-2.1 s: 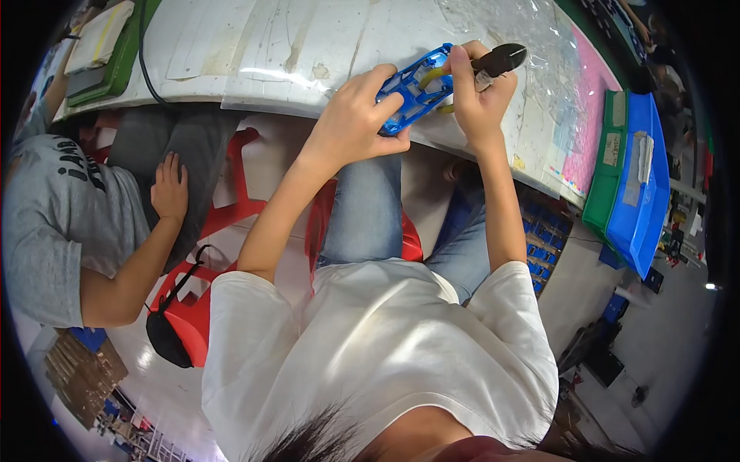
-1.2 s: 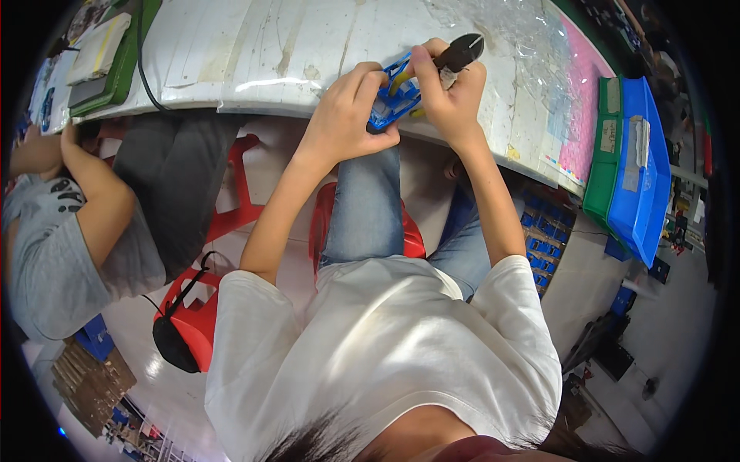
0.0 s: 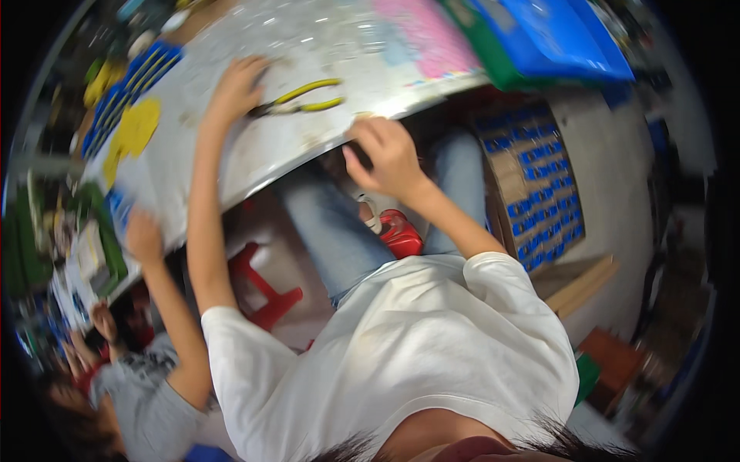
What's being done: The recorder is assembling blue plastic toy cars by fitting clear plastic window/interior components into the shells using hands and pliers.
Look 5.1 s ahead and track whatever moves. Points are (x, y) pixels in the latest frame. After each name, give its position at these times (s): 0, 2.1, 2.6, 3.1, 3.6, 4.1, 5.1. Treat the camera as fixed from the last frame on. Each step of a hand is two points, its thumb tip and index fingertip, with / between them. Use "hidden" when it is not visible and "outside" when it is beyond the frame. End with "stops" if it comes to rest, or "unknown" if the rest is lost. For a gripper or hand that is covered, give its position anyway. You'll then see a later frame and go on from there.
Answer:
blue toy car shell: hidden (402, 193) (385, 190) (388, 168) (395, 166) (387, 167) (363, 183)
clear plastic window insert: hidden (203, 146) (279, 172) (379, 194) (388, 182) (385, 181) (367, 184)
left hand: (256, 84)/(266, 60) (221, 160)/(208, 146) (285, 194)/(279, 175) (369, 237)/(373, 218) (377, 228)/(395, 209) (379, 221)/(393, 200) (358, 173)/(337, 154)
right hand: (351, 150)/(354, 135) (412, 174)/(380, 187) (408, 160)/(368, 192) (416, 139)/(375, 149) (429, 139)/(385, 140) (422, 143)/(385, 136) (395, 154)/(356, 151)

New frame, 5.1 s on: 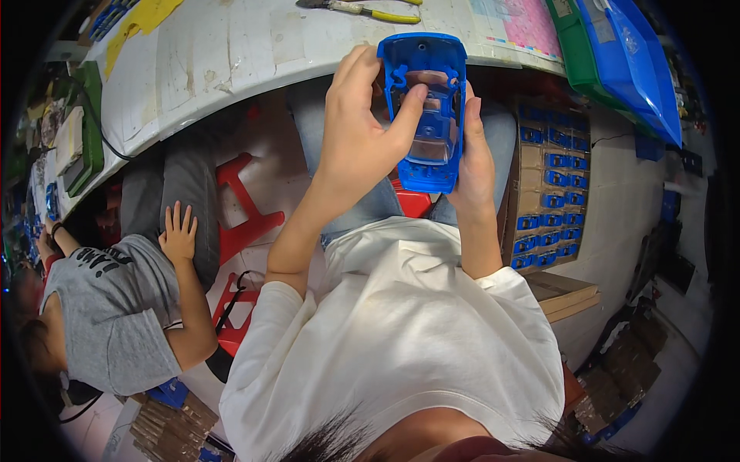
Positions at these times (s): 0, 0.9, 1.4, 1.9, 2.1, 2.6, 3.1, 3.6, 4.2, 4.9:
blue toy car shell: (425, 112) (431, 107) (415, 86) (414, 86) (410, 84) (411, 87) (416, 84) (417, 81) (417, 82) (346, 58)
clear plastic window insert: (430, 115) (430, 111) (420, 90) (419, 90) (414, 89) (414, 91) (419, 84) (420, 79) (418, 82) (350, 64)
left hand: (422, 100)/(403, 70) (431, 87)/(412, 79) (411, 69)/(405, 56) (408, 72)/(402, 58) (405, 66)/(397, 53) (414, 70)/(397, 59) (410, 63)/(396, 52) (405, 50)/(393, 44) (422, 93)/(410, 67) (375, 114)/(359, 79)
right hand: (482, 93)/(427, 74) (442, 92)/(435, 86) (434, 81)/(435, 72) (430, 81)/(429, 71) (426, 79)/(428, 69) (429, 78)/(427, 71) (429, 81)/(430, 67) (428, 95)/(422, 74) (433, 95)/(427, 79) (389, 76)/(359, 75)

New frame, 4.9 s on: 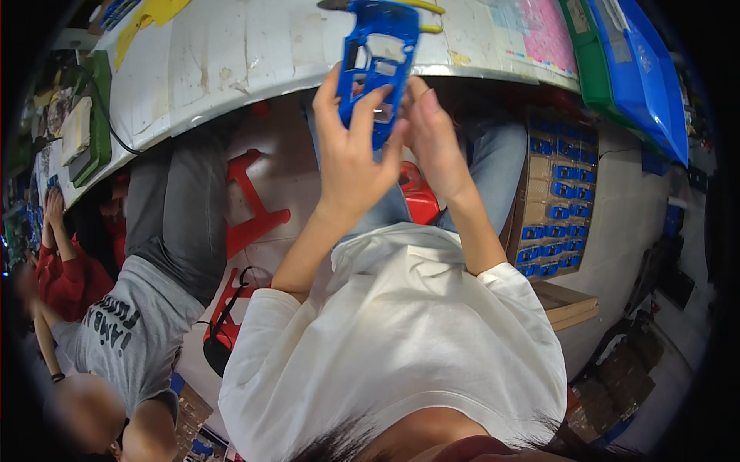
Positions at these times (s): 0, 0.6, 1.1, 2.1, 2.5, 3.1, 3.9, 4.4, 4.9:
yellow-handled cutting pliers: (425, 14) (377, 11) outside (393, 5) (379, 13) outside outside outside (319, 6)
blue toy car shell: (376, 69) (274, 40) (279, 39) (270, 40) (270, 40) (276, 40) (268, 43) (154, 81) (126, 98)
clear plastic window insert: (377, 74) (280, 44) (286, 43) (269, 44) (269, 44) (276, 42) (268, 46) (154, 83) (127, 101)
left hand: (398, 126)/(386, 91) (290, 71)/(273, 60) (295, 71)/(280, 57) (348, 55)/(364, 74) (349, 68)/(350, 70) (297, 71)/(281, 58) (300, 70)/(279, 64) (180, 89)/(169, 96) outside
right hand: (418, 91)/(384, 85) (409, 27)/(406, 1) (452, 8)/outside (419, 24)/(383, 40) (382, 27)/(349, 37) outside outside/(287, 3) (318, 2)/outside (319, 38)/outside

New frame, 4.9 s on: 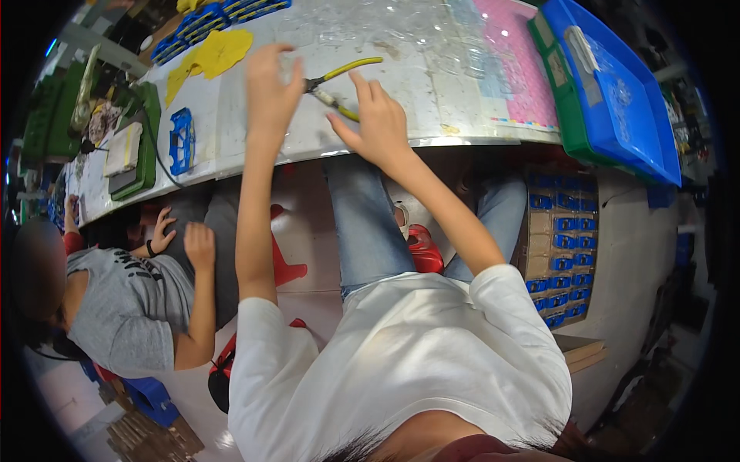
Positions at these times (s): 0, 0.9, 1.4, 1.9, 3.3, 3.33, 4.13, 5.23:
blue toy car shell: hidden (550, 283) (533, 280) (536, 283) (517, 223) (517, 222) (533, 228) (522, 229)
clear plastic window insert: hidden (453, 94) (429, 118) (440, 126) (485, 197) (484, 193) (476, 185) (519, 234)
left hand: (298, 61)/(291, 49) (461, 102)/(456, 91) (438, 147)/(435, 122) (436, 145)/(441, 136) (466, 228)/(480, 223) (465, 222)/(480, 217) (461, 216)/(475, 211) (494, 263)/(510, 263)
right hand: (335, 115)/(356, 81) (531, 276)/(539, 286) (530, 273)/(543, 282) (540, 280)/(548, 286) (537, 230)/(520, 200) (537, 231)/(521, 201) (560, 242)/(545, 208) (538, 248)/(537, 206)

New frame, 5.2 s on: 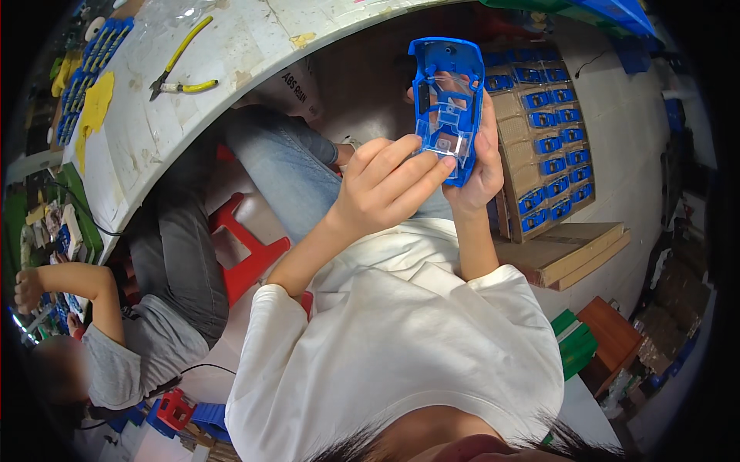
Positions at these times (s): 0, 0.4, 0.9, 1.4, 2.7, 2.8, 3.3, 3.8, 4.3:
blue toy car shell: (446, 111) (447, 110) (445, 113) (436, 118) (403, 118) (403, 118) (395, 114) (382, 102) (385, 99)
clear plastic window insert: (446, 120) (439, 125) (437, 130) (439, 121) (406, 123) (406, 124) (398, 119) (387, 106) (391, 100)
left hand: (427, 171)/(446, 165) (418, 176)/(429, 170) (418, 176)/(429, 174) (439, 182)/(438, 151) (393, 105)/(382, 93) (392, 104)/(382, 94) (385, 105)/(371, 96) (370, 92)/(356, 84) (376, 84)/(359, 76)
right hand: (481, 131)/(464, 75) (481, 133)/(470, 74) (480, 137)/(464, 73) (479, 136)/(444, 81) (412, 109)/(412, 104) (411, 109)/(412, 105) (405, 109)/(409, 104) (397, 103)/(400, 90) (399, 122)/(391, 104)

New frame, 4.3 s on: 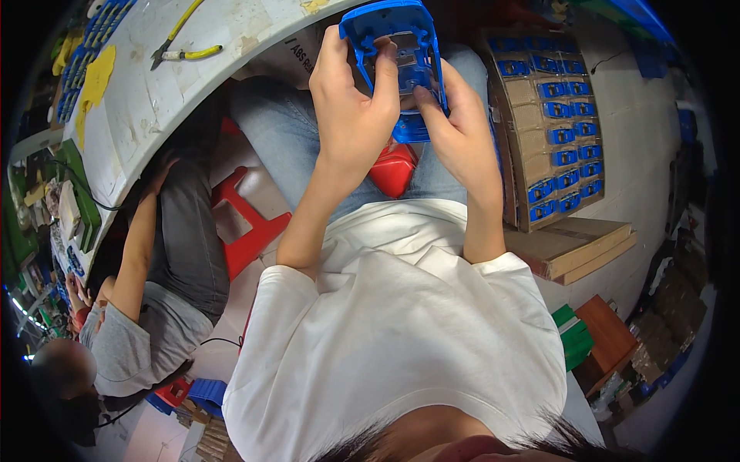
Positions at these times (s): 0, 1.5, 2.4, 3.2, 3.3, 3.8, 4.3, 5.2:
blue toy car shell: (399, 72) (396, 72) (305, 88) (105, 129) stops
blue toy car shell: hidden hidden hidden (540, 186) (539, 188) (562, 134) (440, 80) (439, 91)
clear plastic window insert: (405, 74) (399, 72) (307, 88) (130, 120) (110, 128) (110, 128) hidden hidden
clear plastic window insert: hidden hidden hidden hidden hidden (167, 5) (174, 15) (304, 21)
left hand: (394, 50)/(375, 40) (412, 83)/(405, 64) (340, 60)/(335, 50) (107, 78)/(100, 69) (136, 26)/(133, 15) outside/(169, 6) (162, 8)/(171, 5) (314, 42)/(309, 26)
right hand: (416, 92)/(408, 73) (409, 88)/(399, 64) (368, 117)/(373, 79) (538, 178)/(552, 186) (538, 179)/(550, 191) (562, 129)/(568, 132) (451, 89)/(455, 64) (509, 95)/(470, 76)

